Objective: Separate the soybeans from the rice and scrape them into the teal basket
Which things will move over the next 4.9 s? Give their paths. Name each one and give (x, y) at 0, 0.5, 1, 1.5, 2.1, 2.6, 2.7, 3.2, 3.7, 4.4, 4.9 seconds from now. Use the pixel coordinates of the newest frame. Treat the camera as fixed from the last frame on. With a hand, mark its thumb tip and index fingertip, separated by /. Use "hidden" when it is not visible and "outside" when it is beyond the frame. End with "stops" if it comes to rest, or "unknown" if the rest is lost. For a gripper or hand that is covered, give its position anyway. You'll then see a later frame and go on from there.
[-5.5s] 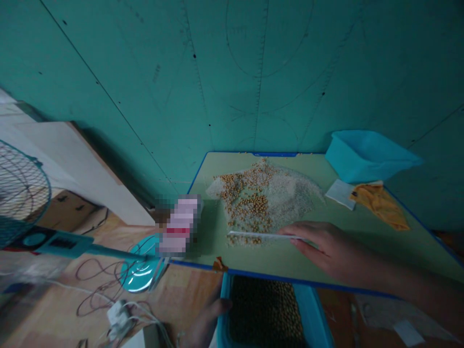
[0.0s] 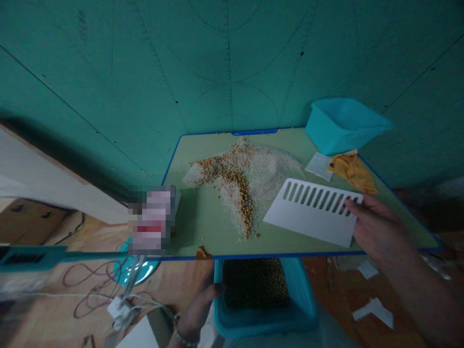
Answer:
white slotted plastic scraper: (315, 211) (300, 207) (275, 204) (270, 217) (267, 223) (264, 225) (264, 225) (264, 228) (262, 214) (270, 212) (270, 213)
left hand: (222, 286)/(232, 263) (222, 286)/(229, 254) (216, 287)/(221, 254) (218, 287)/(224, 255) (218, 287)/(223, 254) (218, 287)/(223, 254) (218, 287)/(223, 254) (218, 288)/(223, 253) (218, 286)/(223, 254) (217, 287)/(221, 253) (218, 289)/(224, 256)
right hand: (338, 199)/(341, 197) (321, 195)/(325, 191) (293, 189)/(298, 189) (289, 200)/(296, 201) (285, 205)/(290, 205) (282, 207)/(287, 206) (282, 206)/(287, 207) (281, 209)/(286, 210) (281, 199)/(287, 197) (291, 195)/(299, 192) (289, 198)/(296, 195)

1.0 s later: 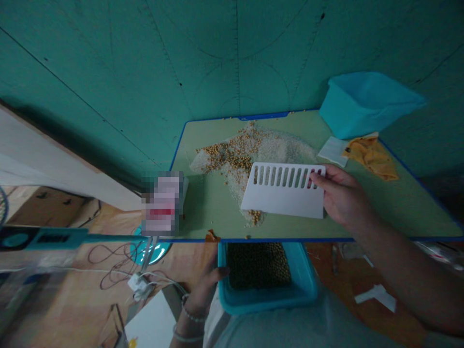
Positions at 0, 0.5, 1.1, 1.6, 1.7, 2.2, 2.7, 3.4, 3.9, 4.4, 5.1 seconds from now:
white slotted plastic scraper: (285, 189) (280, 202) (277, 208) (274, 210) (274, 210) (273, 213) (271, 199) (280, 197) (280, 199) (279, 204) (278, 203)
right hand: (306, 173)/(311, 173) (301, 185)/(308, 186) (297, 189)/(302, 190) (294, 191)/(298, 191) (294, 191)/(298, 192) (293, 194)/(298, 195) (292, 183)/(298, 182) (304, 179)/(311, 177) (302, 182)/(309, 179) (301, 184)/(308, 182) (301, 186)/(306, 184)

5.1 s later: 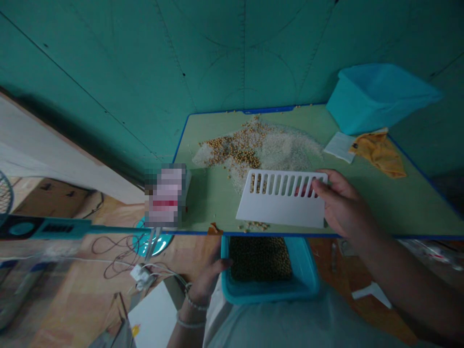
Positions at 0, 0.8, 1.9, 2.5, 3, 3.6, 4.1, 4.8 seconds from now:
white slotted plastic scraper: (283, 197) (278, 204) (280, 196) (277, 204) (277, 203) (274, 205) (273, 207) (255, 187)
teal basket with beans: (269, 269) (269, 269) (268, 268) (269, 268) (269, 268) (269, 268) (268, 268) (251, 268)
left hand: (230, 261)/(235, 233) (229, 262)/(237, 234) (229, 261)/(234, 234) (229, 261)/(235, 235) (230, 263)/(235, 235) (230, 262)/(235, 236) (230, 262)/(236, 236) (214, 265)/(222, 244)
right hand: (307, 181)/(311, 179) (301, 184)/(305, 181) (305, 178)/(310, 176) (300, 185)/(305, 182) (300, 183)/(305, 182) (295, 185)/(300, 183) (294, 188)/(299, 185) (274, 169)/(278, 165)

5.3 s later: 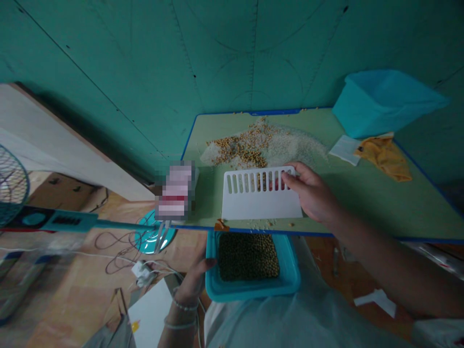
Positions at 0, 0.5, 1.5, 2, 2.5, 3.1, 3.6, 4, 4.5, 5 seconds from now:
white slotted plastic scraper: (261, 193) (276, 197) (324, 206) (321, 211) (352, 209) (331, 214) (280, 214) (312, 201) (328, 200) (256, 219)
teal basket with beans: (252, 265) (253, 264) (268, 264) stops
left hand: (215, 260)/(222, 235) (216, 259)/(224, 243) (233, 253)/(238, 233) (231, 256)/(237, 231) (234, 254)/(238, 229) (234, 255)/(242, 235) unknown
right hand: (277, 175)/(281, 171) (298, 177)/(302, 172) (345, 187)/(353, 184) (350, 187)/(347, 189) (389, 194)/(389, 190) (365, 201)/(359, 197) (307, 204)/(302, 204) (340, 191)/(338, 191) (352, 196)/(361, 198) (268, 217)/(268, 219)

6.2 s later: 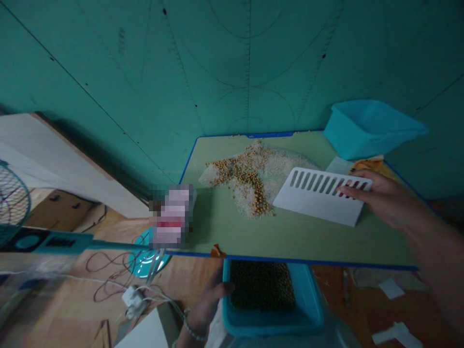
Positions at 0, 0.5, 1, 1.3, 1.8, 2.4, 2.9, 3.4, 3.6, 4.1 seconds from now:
white slotted plastic scraper: (323, 195) (294, 187) (293, 210) (293, 232) (297, 235) (298, 237) (296, 253) (291, 265) (302, 282) hidden
right hand: (335, 184)/(344, 183) (308, 185)/(316, 185) (308, 214)/(305, 212) (311, 237)/(308, 235) (316, 238)/(311, 237) (317, 243)/(313, 244) (318, 257)/(310, 256) (314, 270)/(311, 273) (339, 285)/(334, 285) unknown

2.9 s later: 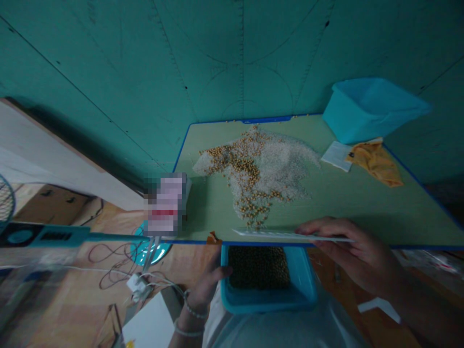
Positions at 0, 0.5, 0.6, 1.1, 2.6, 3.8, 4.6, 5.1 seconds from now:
white slotted plastic scraper: (291, 237) (286, 248) (296, 264) hidden (305, 224) (290, 223) (320, 222) (314, 231)
teal basket with beans: (268, 278) (268, 278) (268, 280) (269, 278) (267, 277) (258, 275) stops
left hand: (229, 269)/(236, 243) (229, 270)/(236, 243) (229, 270)/(237, 243) (231, 268)/(239, 243) (229, 270)/(234, 243) (221, 272)/(227, 246) stops
right hand: (313, 240)/(305, 239) (309, 252)/(306, 255) (333, 265)/(328, 265) unknown

